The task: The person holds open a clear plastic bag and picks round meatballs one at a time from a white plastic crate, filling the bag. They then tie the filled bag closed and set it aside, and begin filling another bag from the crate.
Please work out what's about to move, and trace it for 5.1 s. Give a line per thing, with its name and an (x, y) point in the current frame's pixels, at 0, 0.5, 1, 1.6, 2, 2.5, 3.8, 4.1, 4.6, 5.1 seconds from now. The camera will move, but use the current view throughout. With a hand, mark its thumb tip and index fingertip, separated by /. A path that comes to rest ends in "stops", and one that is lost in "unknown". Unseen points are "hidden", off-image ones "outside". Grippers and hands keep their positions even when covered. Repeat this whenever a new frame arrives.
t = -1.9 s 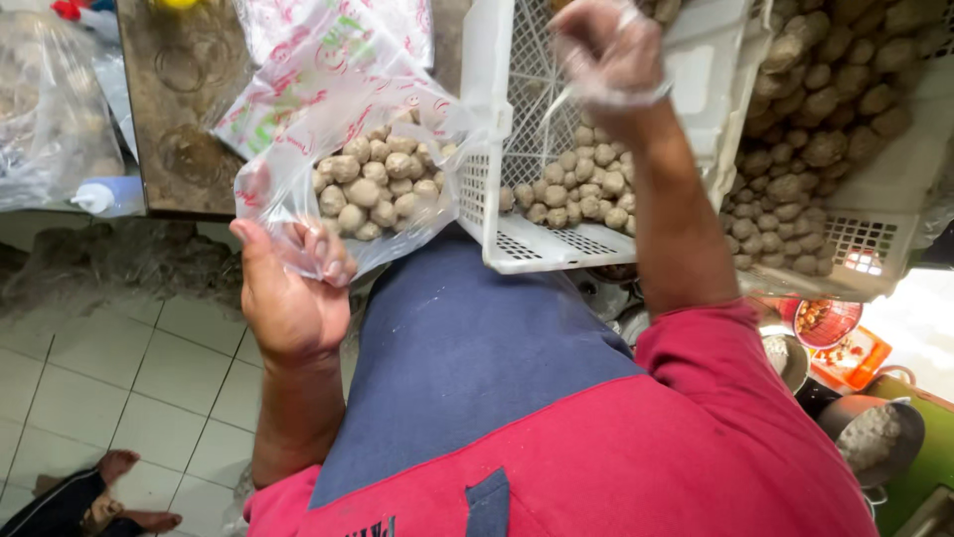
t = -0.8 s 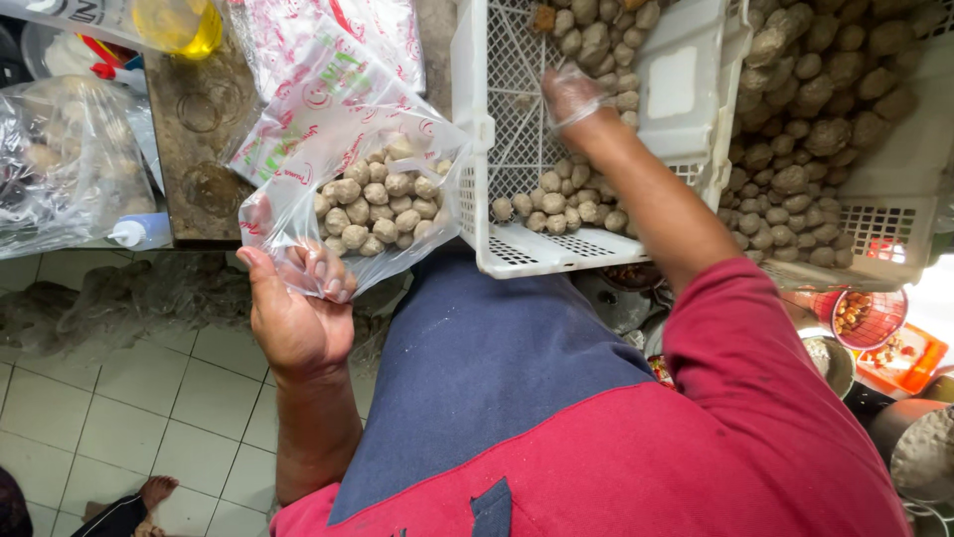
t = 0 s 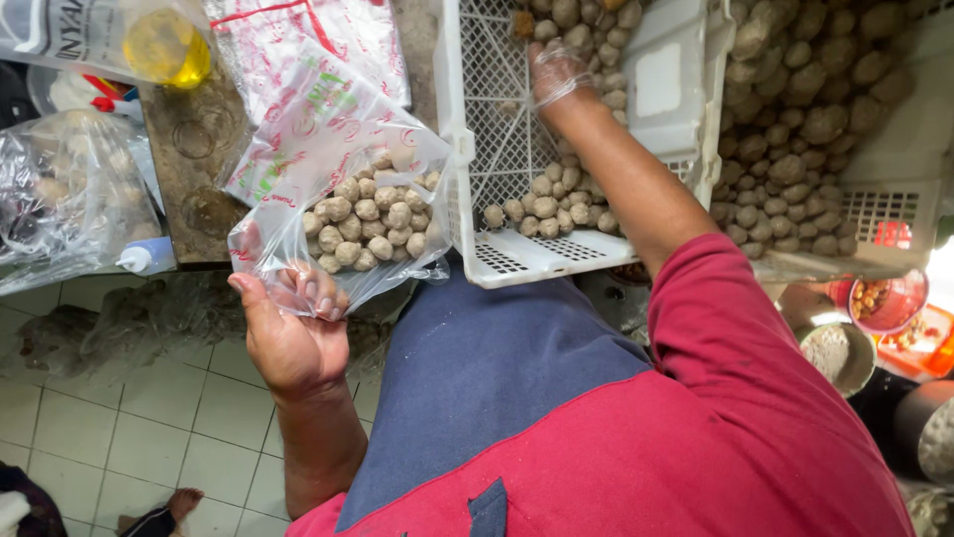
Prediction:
left hand: (227, 282)/(250, 227) (218, 273)/(244, 220) (216, 274)/(244, 222) (219, 272)/(249, 217) (226, 273)/(253, 218) (226, 267)/(257, 211) (216, 282)/(238, 229) (214, 283)/(236, 230) (232, 269)/(276, 231) (237, 263)/(276, 222)
right hand: (536, 74)/(533, 51) (427, 151)/(418, 129) (598, 92)/(595, 99) (570, 83)/(566, 65) (578, 97)/(579, 77) (589, 113)/(574, 88) (569, 70)/(585, 34) (561, 100)/(569, 68) (586, 165)/(584, 122) (477, 196)/(463, 171)

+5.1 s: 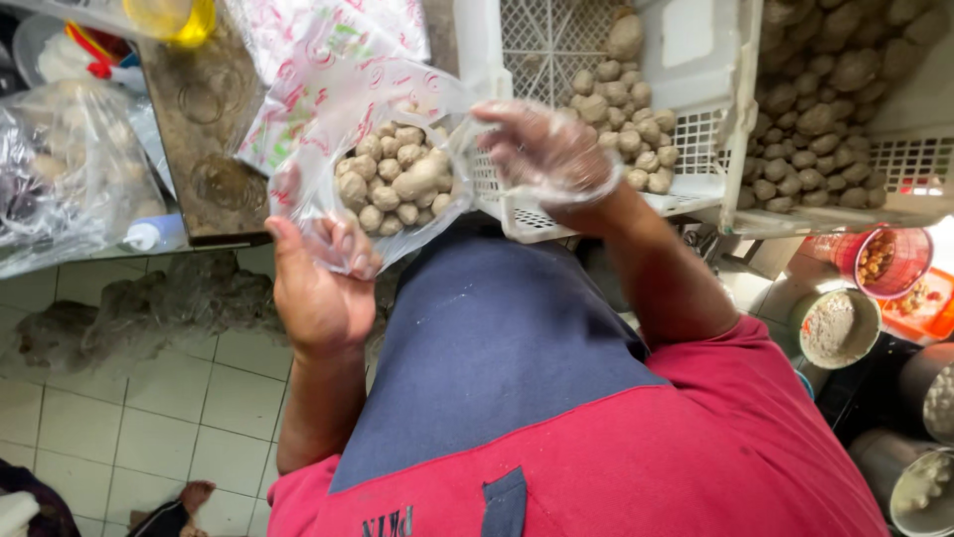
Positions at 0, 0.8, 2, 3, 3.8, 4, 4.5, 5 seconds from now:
left hand: (262, 224)/(298, 183) (277, 236)/(315, 204) (274, 224)/(337, 221) (278, 230)/(301, 177) (296, 226)/(318, 173) (283, 230)/(305, 173) (270, 222)/(294, 166) (263, 227)/(285, 171)
right hand: (513, 145)/(499, 118) (600, 187)/(594, 174) (550, 155)/(544, 116) (504, 121)/(494, 87) (508, 96)/(505, 73) (507, 100)/(495, 83) (549, 123)/(546, 116) (558, 160)/(553, 149)

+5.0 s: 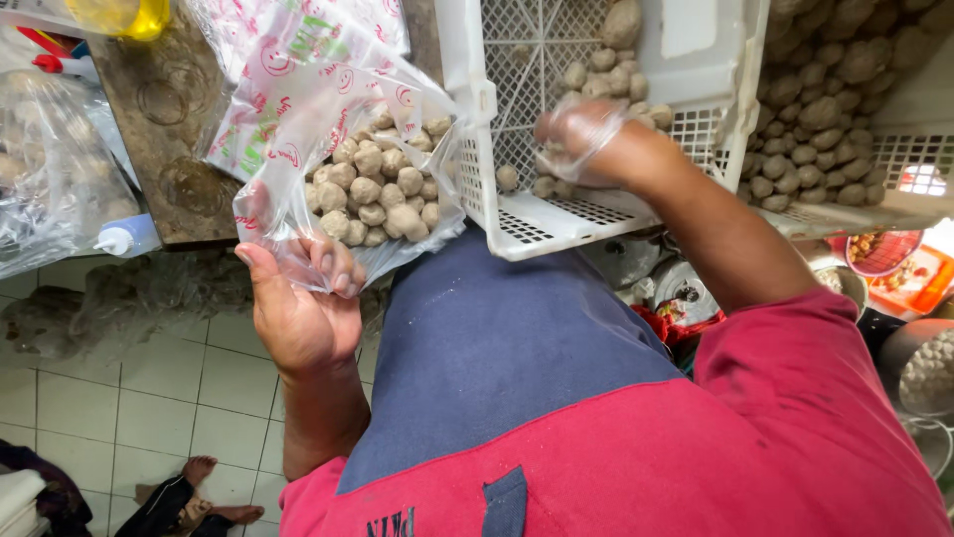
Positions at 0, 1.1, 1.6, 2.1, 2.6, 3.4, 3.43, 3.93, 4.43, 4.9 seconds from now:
clear printed plastic bag of meatballs: (358, 185) (354, 194) (364, 187) (371, 193) (344, 184) (379, 189) (377, 191) (369, 192) (378, 187) (371, 190)
left hand: (233, 252)/(255, 184) (228, 273)/(249, 212) (248, 259)/(270, 195) (256, 240)/(326, 246) (230, 230)/(244, 161) (259, 266)/(297, 254) (259, 266)/(298, 252) (296, 264)/(274, 241) (273, 251)/(294, 251) (270, 267)/(290, 265)
right hand: (548, 158)/(543, 146) (597, 147)/(590, 137) (515, 129)/(509, 125) (501, 180)/(487, 166) (397, 185)/(377, 167) (599, 155)/(599, 142) (590, 149)/(594, 137) (601, 109)/(615, 113) (577, 85)/(554, 52) outside

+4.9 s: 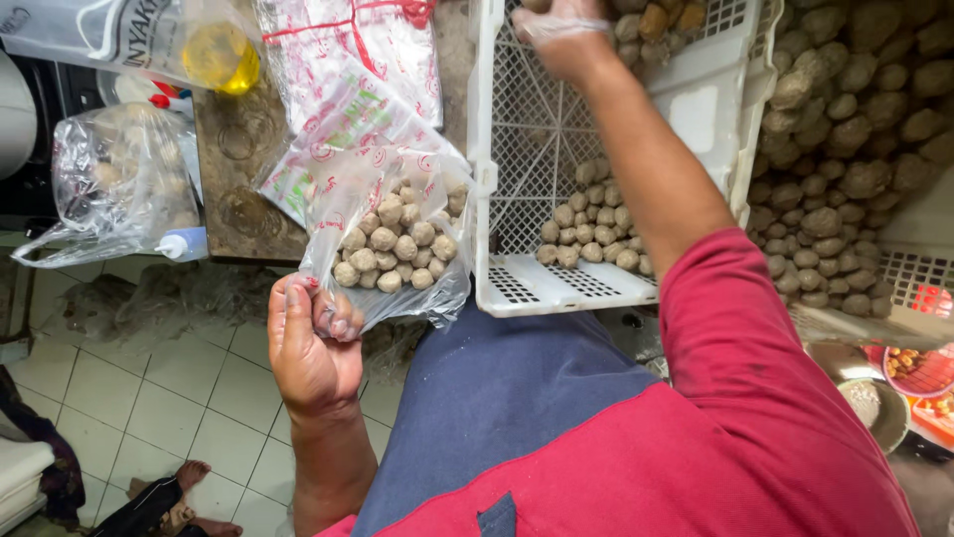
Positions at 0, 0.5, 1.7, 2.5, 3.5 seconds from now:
left hand: (289, 289)/(306, 290) (277, 293)/(301, 285) (264, 272)/(290, 229) (284, 256)/(302, 216) (270, 264)/(297, 220)
right hand: (512, 39)/(518, 9) (590, 93)/(590, 82) (593, 165)/(591, 156) (473, 191)/(464, 192) (686, 167)/(701, 158)

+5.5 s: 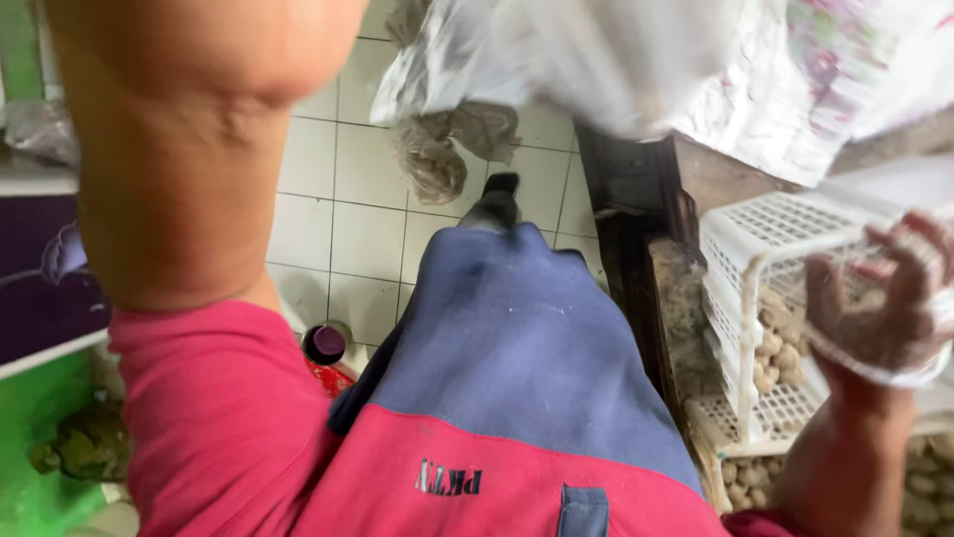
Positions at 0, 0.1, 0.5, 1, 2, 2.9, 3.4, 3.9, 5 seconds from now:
clear printed plastic bag of meatballs: hidden (472, 72) (359, 145) (362, 98) (362, 98) (362, 98) (362, 98) (362, 98) hidden
right hand: (830, 251)/(875, 231) (813, 277)/(849, 262) (638, 291)/(646, 279) (574, 300)/(578, 284) (640, 450)/(628, 451) (873, 253)/(898, 245) unknown

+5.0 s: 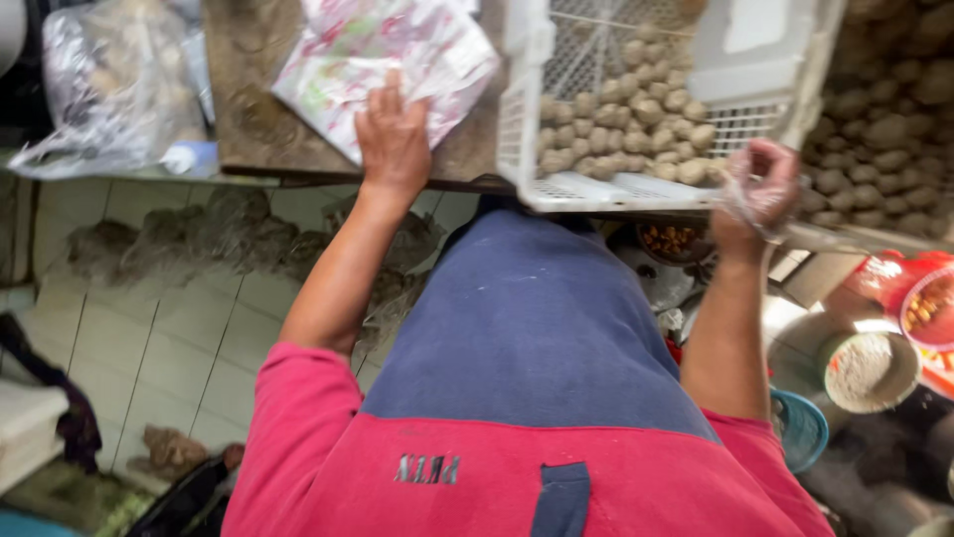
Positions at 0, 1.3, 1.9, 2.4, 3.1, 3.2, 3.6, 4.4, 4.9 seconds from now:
empty clear plastic bag with red print: (388, 72) (415, 50) (484, 81) (484, 173) (472, 211) (454, 216) (357, 106) (337, 126) (336, 121)
left hand: (427, 125)/(419, 117) (400, 114)/(399, 117) (469, 184)/(460, 177) (461, 208)/(447, 147) (337, 327)/(361, 313) (333, 300)/(355, 287) (314, 112)/(335, 123) (407, 73)/(405, 90) (431, 74)/(425, 85)
right hand: (739, 151)/(748, 147) (616, 145)/(623, 115) (534, 201)/(518, 190) (506, 256)/(490, 220) (585, 105)/(607, 27) (577, 133)/(605, 50) (583, 150)/(585, 120) (779, 88)/(808, 41) (589, 145)/(597, 103)

